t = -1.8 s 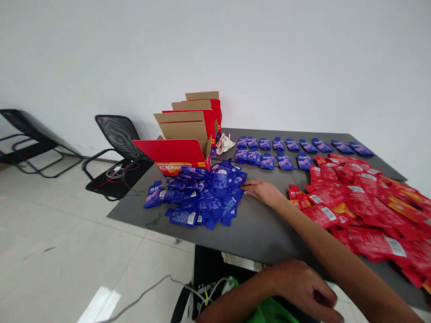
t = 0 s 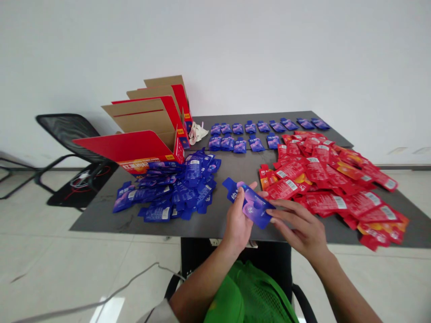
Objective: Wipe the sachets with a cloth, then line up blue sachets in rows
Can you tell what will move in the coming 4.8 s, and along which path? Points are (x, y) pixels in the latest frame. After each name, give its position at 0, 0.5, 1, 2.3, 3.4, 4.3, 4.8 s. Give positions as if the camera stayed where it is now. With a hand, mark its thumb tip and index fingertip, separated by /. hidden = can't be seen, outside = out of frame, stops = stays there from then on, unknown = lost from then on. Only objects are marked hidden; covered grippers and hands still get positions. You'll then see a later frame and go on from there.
blue sachet: (252, 205) (267, 208) hidden (271, 139) (272, 139) hidden hidden
left hand: (243, 185)/(256, 186) (262, 185)/(277, 197) (269, 180)/(267, 188) (277, 188)/(275, 192) (276, 189)/(274, 194) (276, 191)/(275, 195) (279, 193)/(277, 197)
right hand: (275, 220)/(270, 210) (266, 215)/(265, 229) unknown

